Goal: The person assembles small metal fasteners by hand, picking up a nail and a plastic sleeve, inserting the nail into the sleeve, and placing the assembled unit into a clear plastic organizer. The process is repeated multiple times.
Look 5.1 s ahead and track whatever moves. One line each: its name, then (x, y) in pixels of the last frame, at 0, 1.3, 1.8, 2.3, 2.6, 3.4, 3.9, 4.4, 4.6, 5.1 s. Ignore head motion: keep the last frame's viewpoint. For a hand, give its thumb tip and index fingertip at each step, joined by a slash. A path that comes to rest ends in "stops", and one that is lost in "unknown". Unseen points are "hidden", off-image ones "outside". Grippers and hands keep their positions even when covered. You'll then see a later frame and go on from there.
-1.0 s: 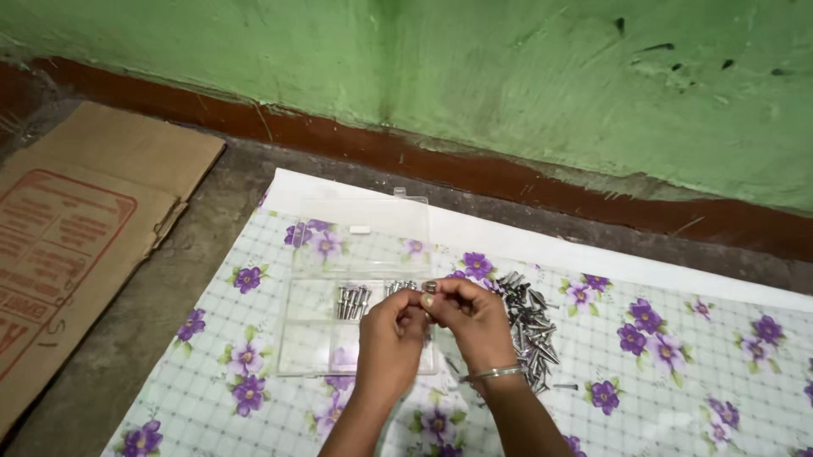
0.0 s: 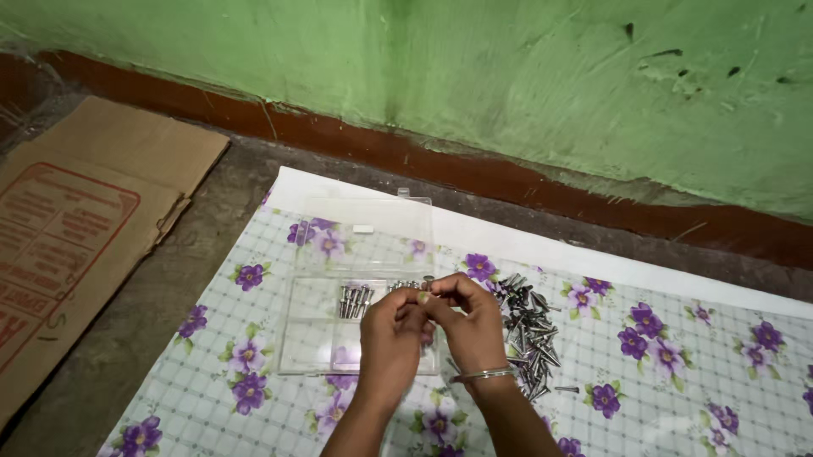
silver metal nail fastener: (427, 284) (409, 282) (405, 280) (422, 283) (418, 279) (412, 276) (416, 280) (406, 281) stops
left hand: (422, 304)/(433, 301) (406, 301)/(418, 293) (411, 297)/(420, 292) (416, 299)/(432, 294) (415, 300)/(416, 284) (406, 299)/(395, 276) (410, 302)/(403, 280) (402, 300)/(401, 276) (408, 303)/(405, 273) (408, 304)/(403, 267)
right hand: (425, 300)/(428, 294) (414, 310)/(412, 287) (411, 312)/(410, 284) (420, 302)/(419, 279) (429, 297)/(421, 279) (415, 305)/(411, 288) (416, 302)/(404, 293) (422, 300)/(416, 287) (421, 302)/(407, 292) (427, 296)/(413, 295)

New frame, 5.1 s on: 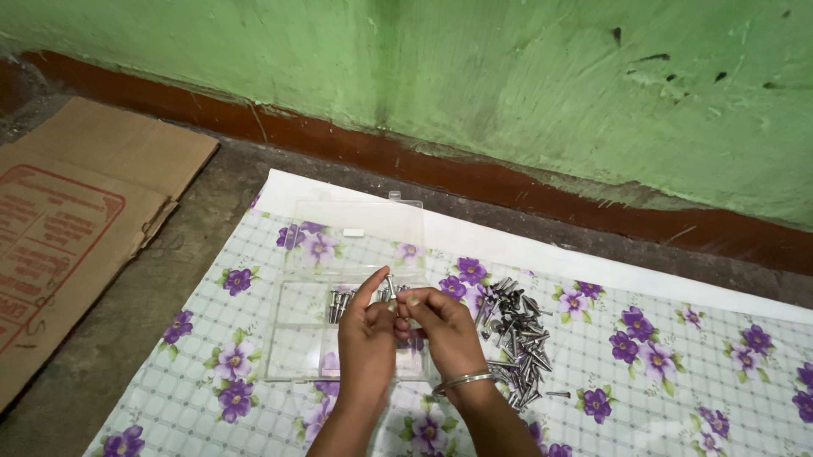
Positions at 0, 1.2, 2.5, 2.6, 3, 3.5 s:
silver metal nail fastener: (393, 289) (408, 295) (395, 295) (388, 295) (392, 296) (402, 298)
left hand: (392, 309)/(387, 272) (406, 314)/(406, 275) (393, 314)/(382, 277) (386, 315)/(377, 283) (394, 316)/(380, 283) (401, 316)/(383, 286)

